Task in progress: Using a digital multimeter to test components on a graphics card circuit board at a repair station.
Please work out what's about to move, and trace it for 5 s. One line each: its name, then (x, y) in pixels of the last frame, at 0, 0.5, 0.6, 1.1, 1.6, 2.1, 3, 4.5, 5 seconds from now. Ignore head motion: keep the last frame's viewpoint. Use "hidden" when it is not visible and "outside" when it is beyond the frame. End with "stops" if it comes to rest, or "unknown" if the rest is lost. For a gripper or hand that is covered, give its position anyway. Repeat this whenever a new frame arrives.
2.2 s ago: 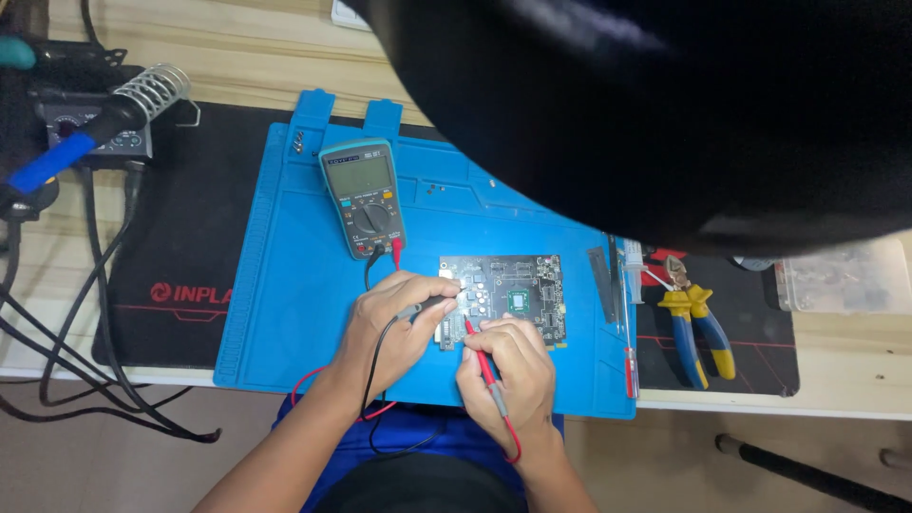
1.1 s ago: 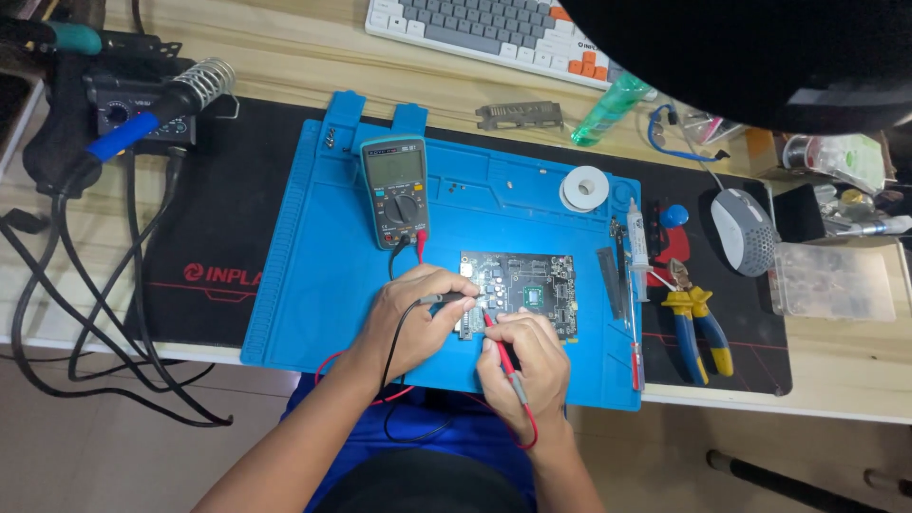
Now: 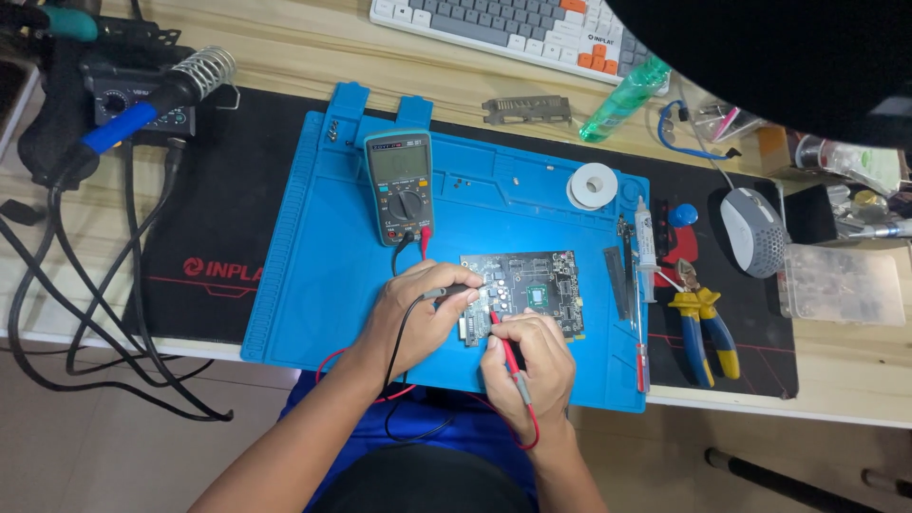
red multimeter probe: (510, 356) (509, 354) (509, 354) (510, 354) (509, 354) (510, 358) (510, 359) (520, 341) (518, 339)

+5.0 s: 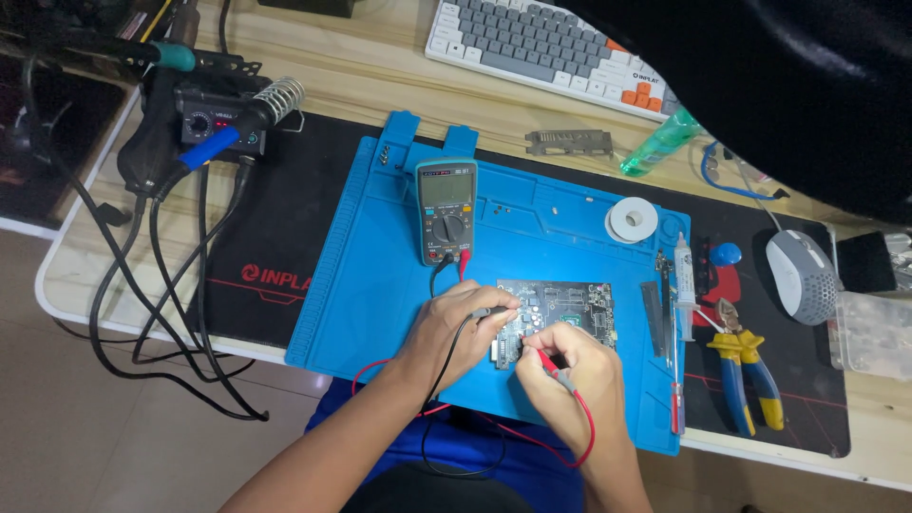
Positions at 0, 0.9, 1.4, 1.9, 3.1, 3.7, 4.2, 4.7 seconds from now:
red multimeter probe: (550, 366) (540, 386) (541, 385) (540, 385) (545, 382) (564, 390) (563, 379) (563, 376)

